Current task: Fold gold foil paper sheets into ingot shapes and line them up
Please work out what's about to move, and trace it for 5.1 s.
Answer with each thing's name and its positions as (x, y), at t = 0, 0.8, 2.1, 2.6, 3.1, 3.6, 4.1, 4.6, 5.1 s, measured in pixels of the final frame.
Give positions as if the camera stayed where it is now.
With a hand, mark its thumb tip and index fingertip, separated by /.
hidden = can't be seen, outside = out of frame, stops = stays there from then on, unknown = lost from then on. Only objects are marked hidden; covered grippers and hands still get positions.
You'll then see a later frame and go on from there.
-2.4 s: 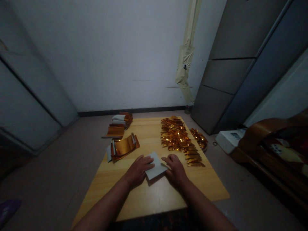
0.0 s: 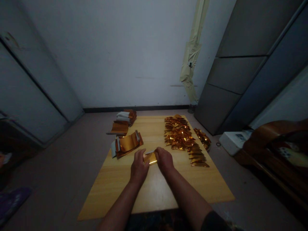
left hand: (147, 159)/(145, 149) (147, 160)/(148, 155) stops
right hand: (157, 152)/(156, 153) (157, 151)/(157, 151) (158, 152)/(158, 151) (158, 152)/(157, 151) (159, 151)/(158, 151) (158, 152)/(158, 151) (158, 152)/(158, 150) (159, 153)/(157, 153) (152, 160)/(156, 153)

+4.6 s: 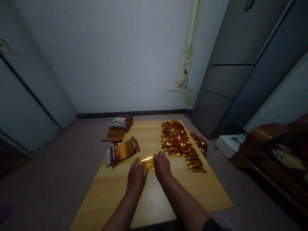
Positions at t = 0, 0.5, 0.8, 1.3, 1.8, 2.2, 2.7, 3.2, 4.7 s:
left hand: (144, 166)/(144, 162) (143, 167)/(144, 162) (143, 168)/(144, 162) (145, 169)/(144, 162) (143, 170)/(144, 162) (141, 172)/(144, 162) (145, 171)/(145, 163) (145, 170)/(148, 163) (143, 159)/(143, 152)
right hand: (156, 160)/(155, 160) (149, 168)/(153, 160) (149, 169)/(153, 160) (149, 170)/(153, 161) (160, 167)/(155, 163) (163, 168)/(155, 160) (159, 171)/(154, 159) (156, 170)/(155, 168) (157, 156)/(158, 157)

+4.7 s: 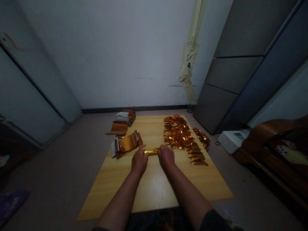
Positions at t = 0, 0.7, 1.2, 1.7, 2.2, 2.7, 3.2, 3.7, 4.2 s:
left hand: (146, 152)/(146, 145) (147, 151)/(147, 147) (148, 152)/(148, 152) (149, 153)/(149, 153) (147, 154)/(149, 152) (144, 155)/(149, 151) (146, 154)/(148, 148) (147, 154)/(147, 148) (147, 156)/(149, 157)
right hand: (159, 149)/(160, 151) (160, 149)/(160, 150) (160, 149)/(160, 149) (156, 151)/(159, 149) (159, 152)/(160, 151) (164, 153)/(161, 151) (163, 151)/(159, 148) (161, 153)/(158, 146) (163, 155)/(159, 155)

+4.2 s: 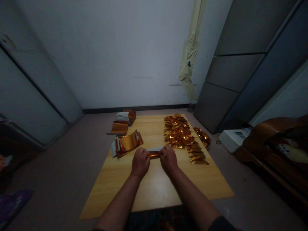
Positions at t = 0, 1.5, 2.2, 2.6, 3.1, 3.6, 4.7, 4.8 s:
left hand: (148, 155)/(149, 157) (147, 153)/(147, 156) (152, 154)/(152, 156) (152, 157)/(153, 159) (151, 159)/(153, 158) stops
right hand: (163, 154)/(160, 155) (161, 152)/(160, 152) (163, 152)/(160, 152) (164, 152)/(160, 153) (156, 154)/(160, 152) (163, 154)/(162, 153) (161, 151)/(162, 150) (163, 150)/(162, 150)

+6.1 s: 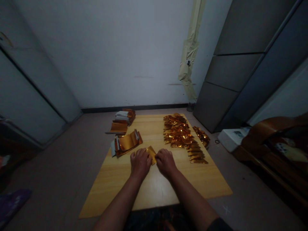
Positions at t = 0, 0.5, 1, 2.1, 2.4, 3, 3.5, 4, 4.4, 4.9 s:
left hand: (150, 157)/(150, 154) (151, 159)/(150, 154) (148, 159)/(150, 150) (147, 160)/(149, 160) (147, 161)/(151, 154) (153, 162)/(152, 159) (153, 162)/(152, 160) (153, 162)/(153, 160) (152, 162)/(154, 154) (152, 161)/(153, 156)
right hand: (158, 158)/(155, 158) (157, 157)/(156, 158) (160, 155)/(157, 156) (157, 160)/(156, 160) (160, 164)/(157, 163) (156, 163)/(158, 166) (162, 156)/(161, 150) (161, 157)/(158, 156) (159, 161)/(157, 158) (159, 161)/(159, 160)

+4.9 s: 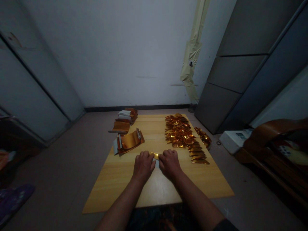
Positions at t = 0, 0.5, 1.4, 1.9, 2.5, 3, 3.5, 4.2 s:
right hand: (160, 161)/(160, 160) (164, 164)/(164, 163) (164, 167)/(160, 164) (163, 167)/(162, 166) (162, 171)/(158, 163) (157, 163)/(152, 153) (166, 170)/(163, 167) (163, 168)/(161, 166)

